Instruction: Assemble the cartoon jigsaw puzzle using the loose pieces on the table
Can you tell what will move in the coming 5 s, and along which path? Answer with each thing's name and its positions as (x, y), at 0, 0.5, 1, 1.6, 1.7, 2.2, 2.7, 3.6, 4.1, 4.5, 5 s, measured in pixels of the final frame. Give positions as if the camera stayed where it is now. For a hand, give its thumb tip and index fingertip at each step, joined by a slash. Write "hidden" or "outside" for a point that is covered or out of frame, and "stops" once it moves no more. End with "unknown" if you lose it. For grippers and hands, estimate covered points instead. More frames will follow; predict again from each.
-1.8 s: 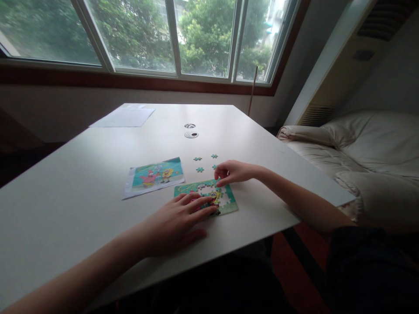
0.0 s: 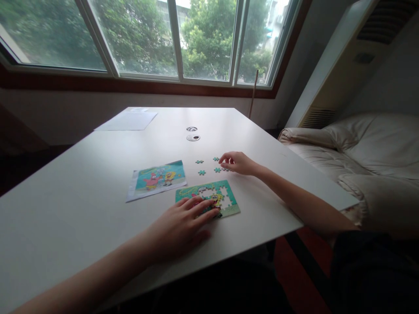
teal puzzle piece: hidden (239, 170) (241, 170) (221, 175) (218, 175) (208, 185) (204, 185) (205, 193) stops
left hand: (208, 231)/(221, 213) (210, 225)/(220, 214) (213, 223)/(223, 211) (214, 220)/(220, 210) (212, 206)/(215, 201) (208, 189)/(206, 194) (202, 184)/(201, 190) (195, 199)/(201, 197) (196, 199)/(203, 198) stops
right hand: (223, 166)/(221, 165) (238, 171)/(238, 168) (244, 176)/(243, 170) (224, 177)/(219, 176) (220, 177)/(216, 176) (211, 189)/(213, 183) (211, 188)/(210, 185) (210, 194)/(209, 192) (212, 187)/(211, 187) (239, 156)/(238, 157) (229, 170)/(228, 169)

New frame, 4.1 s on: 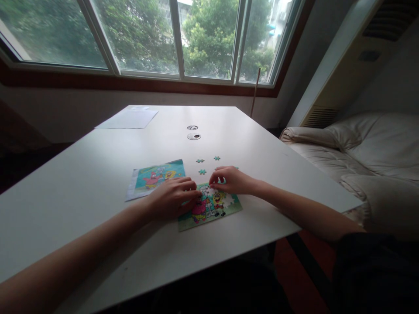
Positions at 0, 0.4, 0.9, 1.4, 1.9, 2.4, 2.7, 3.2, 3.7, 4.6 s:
teal puzzle piece: (227, 168) (227, 168) (227, 168) (226, 169) (225, 170) (221, 171) (219, 172) (216, 174) (213, 179) (206, 186)
left hand: (197, 199)/(203, 198) (198, 200)/(201, 200) (199, 199)/(201, 200) (199, 199)/(202, 199) (200, 199)/(202, 199) (201, 199)/(202, 199) (200, 199)/(202, 198) (200, 199)/(203, 198) (200, 199)/(202, 199) (206, 192)/(204, 193)
right hand: (213, 187)/(211, 187) (240, 155)/(239, 156) (230, 169)/(229, 168) (228, 170)/(226, 169) (228, 171)/(226, 170) (223, 174)/(221, 171) (220, 175)/(218, 172) (218, 173)/(217, 170) (218, 179)/(218, 176) (210, 189)/(206, 187)

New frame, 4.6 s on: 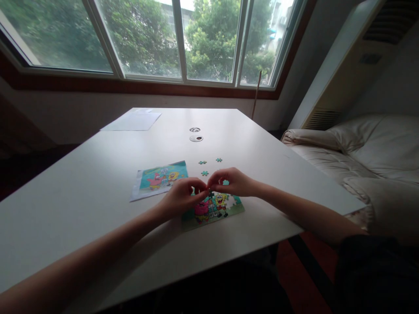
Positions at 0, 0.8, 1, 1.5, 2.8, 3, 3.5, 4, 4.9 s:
teal puzzle piece: (209, 188) (207, 179) (207, 179) (212, 184) (214, 190) (214, 190) (214, 189) (210, 183) (209, 184)
left hand: (208, 193)/(207, 195) (205, 184)/(202, 188) (204, 184)/(202, 188) (200, 190)/(204, 191) (201, 197)/(212, 195) (201, 196)/(209, 193) (202, 196)/(209, 193) (203, 187)/(205, 189) (206, 187)/(206, 189)
right hand: (213, 190)/(208, 188) (211, 184)/(213, 180) (211, 184)/(215, 182) (218, 185)/(218, 183) (223, 189)/(222, 190) (223, 189)/(223, 191) (222, 188)/(222, 189) (217, 183)/(217, 181) (215, 183)/(213, 183)

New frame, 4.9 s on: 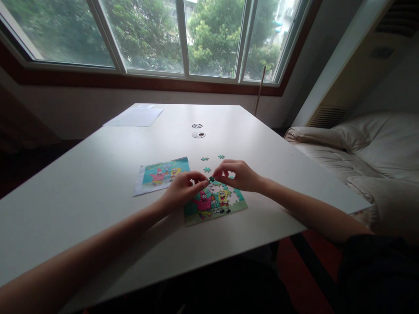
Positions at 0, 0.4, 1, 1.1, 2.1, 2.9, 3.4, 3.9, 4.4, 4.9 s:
left hand: (209, 183)/(208, 185) (211, 183)/(210, 187) (203, 181)/(206, 183) (202, 182)/(205, 183) (201, 187)/(205, 189) (204, 191)/(209, 192) (208, 199)/(213, 199) stops
right hand: (218, 180)/(215, 179) (217, 191)/(211, 178) (219, 192)/(214, 180) (220, 194)/(215, 182) (217, 190)/(215, 186) (232, 178)/(230, 175) (232, 177)/(231, 175) (240, 169)/(239, 167) (240, 173)/(239, 170) (238, 174)/(235, 170)

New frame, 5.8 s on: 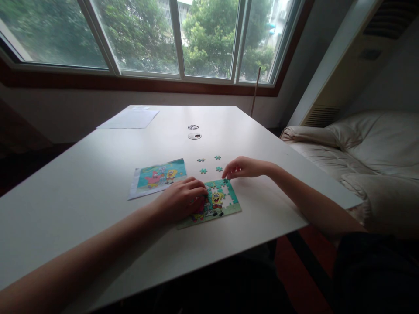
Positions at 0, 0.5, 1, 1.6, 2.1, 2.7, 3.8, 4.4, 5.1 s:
teal puzzle piece: (226, 180) (225, 182) (223, 187) (224, 186) (222, 188) (217, 182) (231, 178) stops
teal puzzle piece: (217, 157) (217, 157) (217, 157) (217, 157) (217, 157) (217, 157) (217, 157) (217, 158) (225, 183)
right hand: (230, 178)/(224, 179) (229, 180)/(225, 181) (227, 186)/(222, 188) (226, 188)/(223, 189) (225, 186)/(220, 189) (218, 180)/(213, 182) (231, 172)/(226, 174) (219, 161)/(217, 156) (230, 184)/(223, 182)

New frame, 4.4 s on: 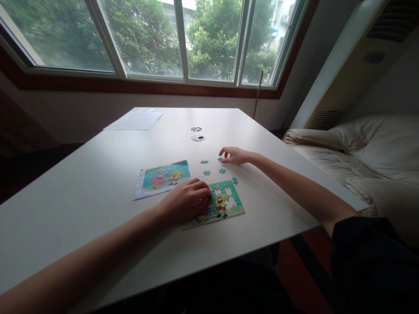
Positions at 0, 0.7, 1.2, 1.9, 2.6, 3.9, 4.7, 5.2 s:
teal puzzle piece: (221, 160) (229, 184) (230, 202) (227, 201) (229, 201) (229, 197) stops
teal puzzle piece: (204, 161) (204, 161) (204, 161) (204, 161) (204, 161) (204, 161) (204, 162) (212, 166)
left hand: (207, 200)/(213, 199) (207, 200)/(213, 199) (207, 200)/(213, 199) (207, 199)/(213, 199) (207, 200)/(212, 199) (213, 217)/(223, 209) stops
right hand: (222, 163)/(220, 158) (234, 186)/(226, 184) (236, 205)/(229, 203) (234, 200)/(227, 202) (235, 201)/(227, 202) (235, 198)/(232, 198) (206, 166)/(204, 162) (215, 170)/(213, 167)

